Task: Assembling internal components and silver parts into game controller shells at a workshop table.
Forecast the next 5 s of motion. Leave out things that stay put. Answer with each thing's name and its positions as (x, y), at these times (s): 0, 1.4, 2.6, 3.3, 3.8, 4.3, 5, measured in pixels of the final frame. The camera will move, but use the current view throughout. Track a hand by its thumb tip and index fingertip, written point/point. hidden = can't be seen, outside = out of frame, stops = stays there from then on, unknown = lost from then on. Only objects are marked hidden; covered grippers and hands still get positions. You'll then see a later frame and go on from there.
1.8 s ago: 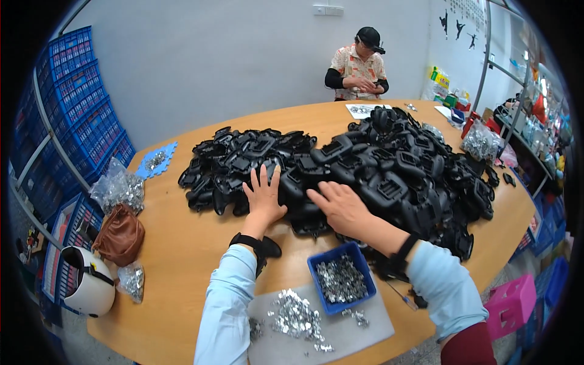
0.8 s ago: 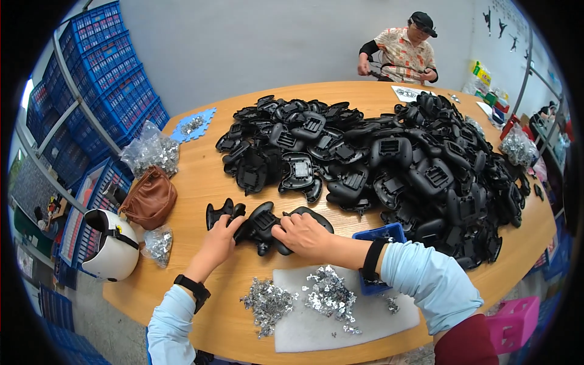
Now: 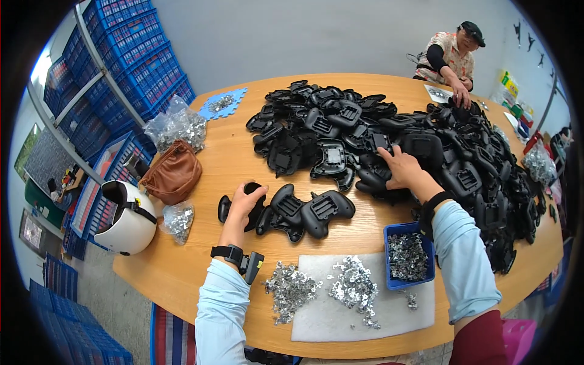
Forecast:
black controller shell: (376, 177) (344, 286) (348, 336) (334, 334) (335, 337) (349, 343) (352, 343)
black controller shell: (253, 204) (263, 240) stops
left hand: (267, 187)/(259, 184) (317, 256)/(333, 243) (326, 327)/(330, 322) (313, 327)/(316, 321) (316, 330)/(320, 322) (330, 336)/(331, 321) (346, 326)/(345, 320)
right hand: (391, 185)/(381, 149) (363, 273)/(351, 278) (414, 308)/(413, 303) (399, 295)/(402, 291) (372, 309)/(373, 305) (363, 325)/(362, 324) (367, 322)/(366, 317)

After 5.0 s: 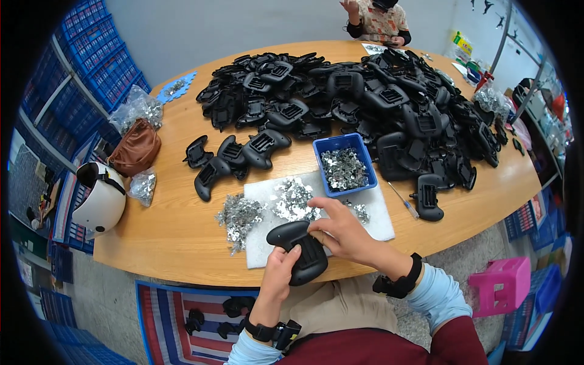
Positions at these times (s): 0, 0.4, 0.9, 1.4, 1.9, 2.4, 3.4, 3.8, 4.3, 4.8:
black controller shell: (300, 251) (306, 260) (307, 259) (310, 263) (308, 271) (304, 278) (301, 263) (306, 261) (310, 266) (311, 267)
left hand: (298, 245)/(299, 242) (306, 253)/(307, 248) (302, 252)/(305, 247) (309, 257)/(310, 252) (304, 266)/(312, 264) (301, 272)/(310, 271) (295, 256)/(301, 255) (297, 252)/(303, 252) (299, 252)/(307, 256) (306, 254)/(310, 261)
right hand: (316, 234)/(314, 228) (322, 244)/(322, 239) (328, 246)/(323, 227) (321, 250)/(316, 232) (319, 260)/(316, 240) (312, 268)/(309, 250) (346, 235)/(339, 230) (341, 228)/(342, 225) (323, 260)/(318, 252) (323, 261)/(319, 241)

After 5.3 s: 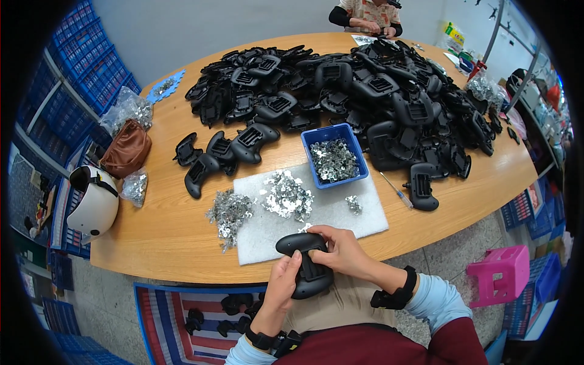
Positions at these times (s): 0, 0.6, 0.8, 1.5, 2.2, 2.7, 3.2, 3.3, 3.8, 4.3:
black controller shell: (307, 265) (295, 279) (289, 285) (261, 261) (255, 258) (271, 260) (278, 261) (278, 261) (283, 261) (287, 266)
left hand: (296, 252)/(306, 257) (288, 270)/(294, 266) (281, 278)/(285, 267) (255, 276)/(251, 263) (254, 274)/(241, 264) (266, 272)/(257, 261) (276, 273)/(266, 259) (276, 272)/(265, 259) (281, 273)/(267, 258) (285, 276)/(272, 259)
right hand: (314, 253)/(310, 234) (301, 270)/(295, 250) (295, 276)/(286, 257) (302, 216)/(300, 214) (300, 229)/(297, 226) (295, 242)/(292, 238) (285, 257)/(281, 252) (285, 254)/(284, 249) (290, 257)/(289, 249) (295, 261)/(292, 250)

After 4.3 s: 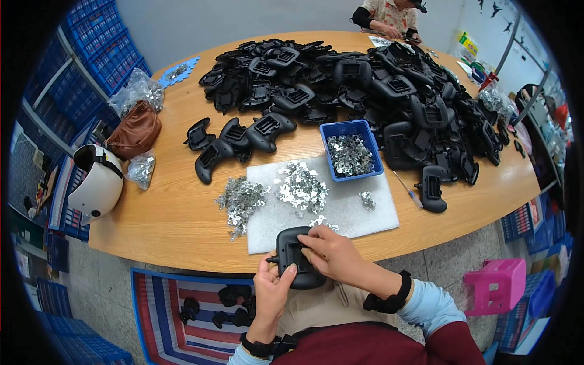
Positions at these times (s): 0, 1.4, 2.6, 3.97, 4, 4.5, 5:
black controller shell: (297, 257) (288, 271) (272, 266) (291, 261) (291, 261) (295, 263) (294, 266)
left hand: (295, 268)/(282, 251) (276, 265)/(286, 268) (254, 257)/(263, 254) (276, 249)/(280, 244) (276, 249)/(280, 244) (282, 250)/(285, 245) (284, 253)/(285, 247)
right hand: (306, 253)/(304, 241) (294, 264)/(288, 240) (298, 216)/(293, 213) (297, 251)/(295, 231) (297, 251)/(295, 231) (299, 256)/(293, 249) (309, 268)/(294, 253)

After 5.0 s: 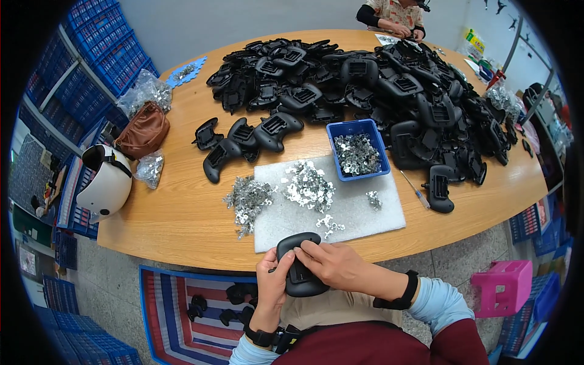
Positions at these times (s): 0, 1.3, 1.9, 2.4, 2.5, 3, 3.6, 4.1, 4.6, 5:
black controller shell: (300, 265) (305, 262) (303, 264) (304, 264) (303, 263) (302, 263) (303, 262) (292, 264) (271, 265) (244, 295)
left hand: (291, 252)/(292, 246) (288, 252)/(295, 247) (290, 255)/(295, 249) (288, 255)/(295, 251) (289, 255)/(295, 251) (289, 253)/(295, 249) (288, 256)/(299, 251) (277, 260)/(286, 259) (254, 271)/(261, 260) (219, 315)/(206, 308)
right hand: (315, 267)/(301, 252) (306, 256)/(305, 228) (302, 259)/(299, 233) (307, 257)/(299, 234) (306, 256)/(299, 233) (305, 254)/(300, 232) (307, 252)/(302, 231) (296, 260)/(291, 237) (285, 282)/(278, 258) (290, 272)/(284, 260)

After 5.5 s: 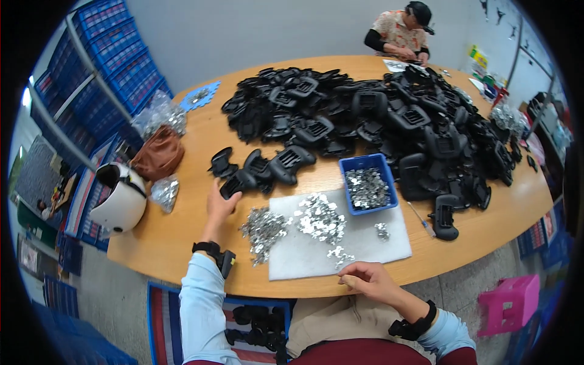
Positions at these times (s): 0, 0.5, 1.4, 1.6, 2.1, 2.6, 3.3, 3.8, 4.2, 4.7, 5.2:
black controller shell: (237, 183) (234, 181) (327, 271) (309, 274) (308, 277) (317, 277) (327, 281) (330, 285) (329, 284) (325, 291) (328, 294)
left hand: (239, 195)/(220, 180) (236, 196)/(218, 176) (304, 258)/(312, 252) (287, 261)/(294, 256) (289, 265)/(296, 262) (303, 263)/(312, 261) (316, 264)/(324, 263) (321, 266)/(329, 267) (320, 265)/(328, 265) (314, 276)/(325, 276) (319, 282)/(324, 276)
right hand: (345, 278)/(339, 276) (386, 248)/(382, 243) (341, 274)/(343, 270) (380, 247)/(388, 245) (376, 249)/(380, 247) (355, 259)/(356, 256) (336, 270)/(335, 265) (342, 275)/(337, 269) (341, 272)/(341, 255) (332, 282)/(332, 263) (336, 283)/(334, 266)

